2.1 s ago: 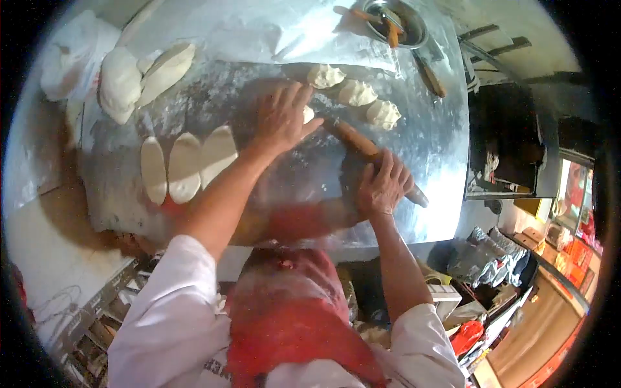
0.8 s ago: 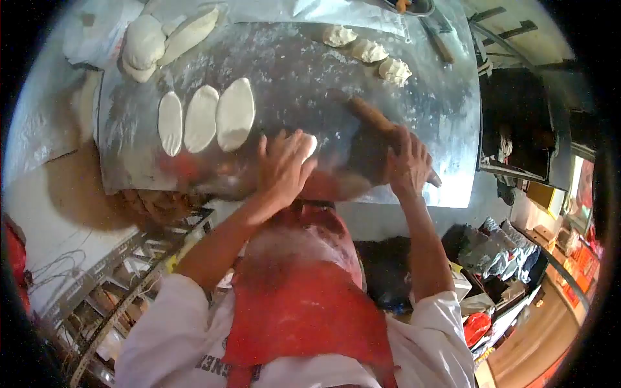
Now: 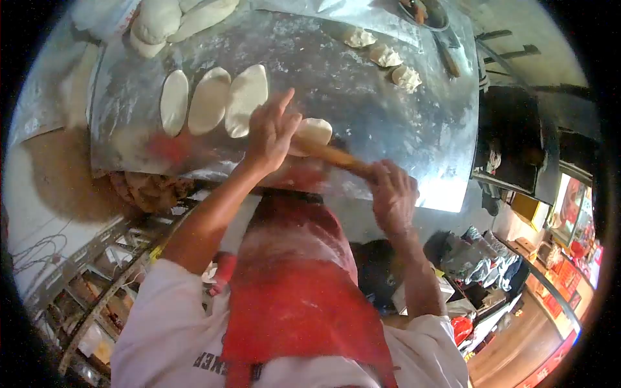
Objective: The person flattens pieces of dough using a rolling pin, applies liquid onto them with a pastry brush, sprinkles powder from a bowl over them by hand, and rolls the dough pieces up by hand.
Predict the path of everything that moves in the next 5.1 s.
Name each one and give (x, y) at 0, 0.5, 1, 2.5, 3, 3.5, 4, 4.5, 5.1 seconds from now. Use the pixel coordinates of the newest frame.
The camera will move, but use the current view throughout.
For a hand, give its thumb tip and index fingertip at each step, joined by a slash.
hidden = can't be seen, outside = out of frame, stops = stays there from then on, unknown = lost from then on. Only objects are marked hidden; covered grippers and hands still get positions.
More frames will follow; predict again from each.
wooden rolling pin: (342, 160) (320, 151) (330, 141) (402, 192) (313, 77) (435, 153) (448, 149) (460, 230) (451, 227)
small white dough piece: (309, 136) (309, 136) (309, 136) (331, 77) (284, 98) stops
small white dough piece: (407, 79) (407, 79) (407, 79) (407, 79) (407, 79) (407, 79) (416, 131) (465, 160) (478, 120)
left hand: (301, 120)/(291, 91) (300, 149)/(293, 111) (322, 111)/(319, 77) (334, 54)/(339, 42) (271, 152)/(285, 133) (380, 94)/(392, 80) (412, 137)/(425, 120) (458, 164)/(470, 154) (469, 122)/(480, 114)
right hand: (375, 179)/(379, 162) (331, 165)/(353, 137) (346, 155)/(370, 131) (392, 207)/(413, 191) (309, 82)/(307, 65) (430, 157)/(446, 152) (446, 153)/(457, 148) (458, 236)/(459, 234) (449, 235)/(447, 232)

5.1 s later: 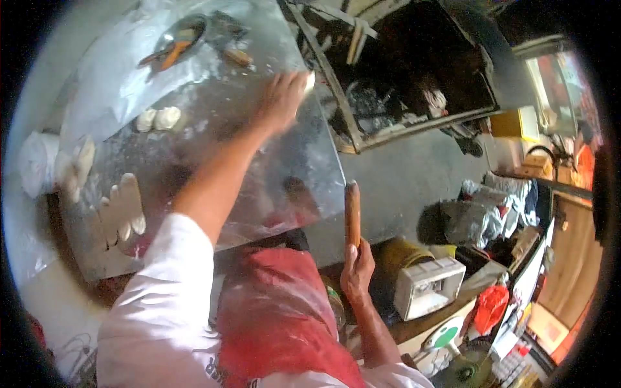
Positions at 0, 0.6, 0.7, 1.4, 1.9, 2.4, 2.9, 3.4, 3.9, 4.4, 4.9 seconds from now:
wooden rolling pin: (353, 231) (286, 173) (286, 174) (291, 180) (289, 175) (259, 179) (204, 213) (208, 215) (211, 216) (318, 211) (194, 174)
small white dough piece: (307, 82) (218, 165) (200, 185) (199, 170) (209, 197) (197, 200) (186, 192) (186, 192) (186, 192) (195, 156) (189, 195)
left hand: (299, 94)/(306, 74) (209, 185)/(198, 164) (208, 175)/(193, 154) (205, 177)/(195, 157) (214, 172)/(197, 151) (196, 179)/(180, 160) (185, 208)/(171, 177) (196, 217)/(177, 182) (199, 225)/(182, 198) (177, 142)/(179, 131) (187, 234)/(188, 225)
right hand: (350, 245)/(355, 238) (289, 187)/(286, 158) (285, 191)/(282, 160) (310, 197)/(308, 174) (306, 202)/(312, 171) (284, 195)/(281, 177) (226, 232)/(231, 198) (236, 237)/(244, 203) (222, 230)/(227, 197) (320, 238)/(329, 210) (203, 184)/(188, 165)

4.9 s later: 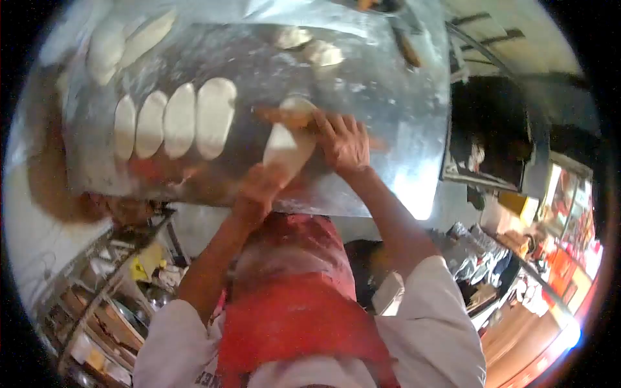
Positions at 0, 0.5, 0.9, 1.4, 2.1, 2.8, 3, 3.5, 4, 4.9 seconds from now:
wooden rolling pin: (318, 124) (400, 144) (414, 156) (415, 154) (407, 185) (384, 181) (354, 153) (363, 138) (370, 138) (359, 201)
small white dough piece: (290, 141) (249, 117) stops
small white dough piece: (324, 53) (324, 53) (336, 106) (353, 99) (343, 127) (333, 152) (333, 152) (333, 152) (333, 152) (343, 126)
left hand: (274, 184)/(283, 175) (284, 117)/(295, 87) (332, 106)/(347, 79) (358, 103)/(365, 84) (360, 158)/(362, 126) (343, 133)/(339, 107) (337, 118)/(334, 87) (360, 105)/(363, 73) (370, 117)/(372, 78) (323, 144)/(332, 137)
right hand: (322, 140)/(317, 112) (399, 154)/(413, 141) (405, 158)/(423, 144) (403, 161)/(420, 143) (403, 198)/(418, 179) (396, 204)/(406, 189) (367, 160)/(381, 135) (382, 138)/(407, 117) (384, 136)/(408, 114) (368, 212)/(370, 196)

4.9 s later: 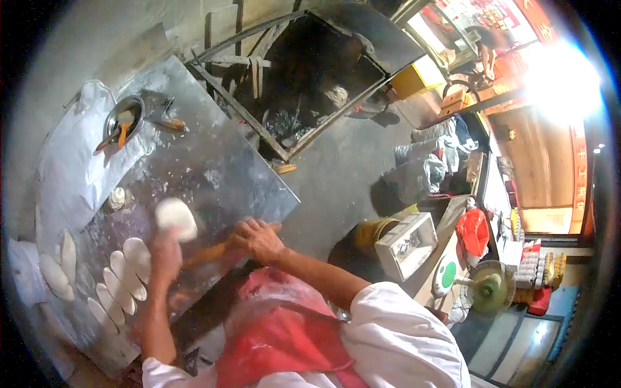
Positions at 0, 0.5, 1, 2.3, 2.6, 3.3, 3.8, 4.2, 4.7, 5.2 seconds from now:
wooden rolling pin: (229, 247) (234, 254) (203, 246) (253, 227) (269, 215) (182, 207) (241, 175) (246, 176) (260, 194) (228, 229)
small white dough piece: (176, 219) (188, 240) (184, 238) (191, 237) (154, 207) (159, 247) stops
small white dough piece: (119, 198) (119, 198) (119, 198) (119, 198) (119, 198) (119, 198) (144, 187) (186, 190) (207, 217) (195, 219)
left hand: (173, 240)/(176, 232) (180, 230)/(165, 212) (194, 261)/(169, 245) (170, 218)/(163, 215) (145, 209)/(143, 198) (164, 268)/(155, 253) (147, 197)/(143, 180) (196, 196)/(180, 180) (210, 199)/(191, 181) (176, 209)/(163, 195)
right hand: (244, 247)/(233, 237) (245, 257)/(237, 246) (211, 246)/(206, 216) (264, 237)/(256, 220) (274, 229)/(271, 207) (192, 216)/(185, 202) (243, 187)/(244, 165) (246, 185)/(243, 164) (267, 206)/(264, 187) (247, 231)/(242, 214)

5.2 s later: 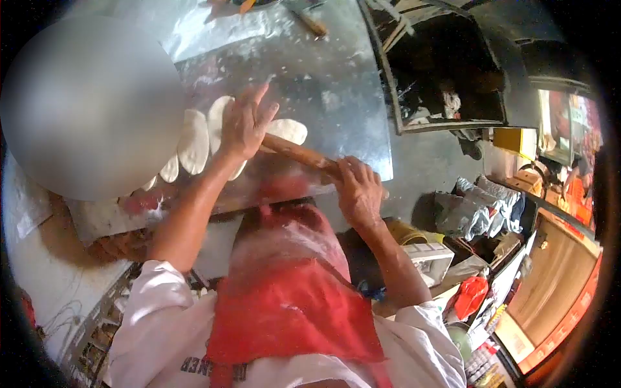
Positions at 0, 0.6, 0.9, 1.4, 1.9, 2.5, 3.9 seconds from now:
wooden rolling pin: (322, 163) (302, 133) (300, 163) (302, 165) (296, 175) (379, 193) (281, 79)
small white dough piece: (285, 132) (285, 132) (285, 132) (285, 132) (285, 132) (304, 96) (270, 144)
left hand: (278, 110)/(269, 87) (282, 95)/(277, 67) (283, 129)/(278, 96) (295, 139)/(289, 101) (278, 183)/(271, 141) (296, 83)/(302, 74) (266, 182)/(261, 156)
right hand: (336, 176)/(343, 157) (320, 124)/(335, 100) (316, 164)/(334, 141) (315, 171)/(336, 148) (309, 183)/(322, 157) (370, 204)/(388, 188) (255, 95)/(253, 64)

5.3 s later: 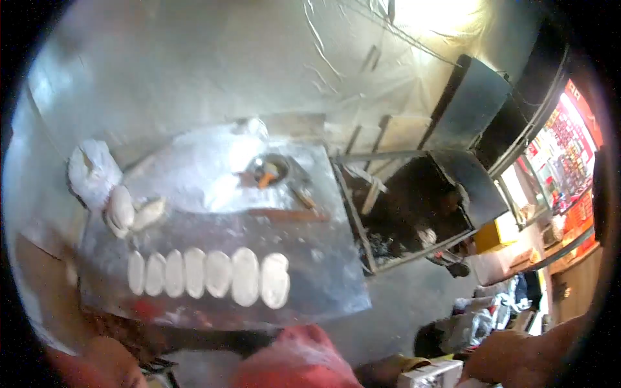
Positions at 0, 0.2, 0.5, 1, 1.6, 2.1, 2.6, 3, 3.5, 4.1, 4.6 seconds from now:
left hand: (252, 374)/(235, 333) (235, 351)/(225, 313) (222, 364)/(208, 336) (288, 359)/(302, 335) (253, 334)/(256, 328) (253, 342)/(256, 336) (254, 347)/(258, 341) (260, 336)/(263, 331) (232, 362)/(233, 357) (244, 198)/(248, 205) (257, 188)/(260, 190)

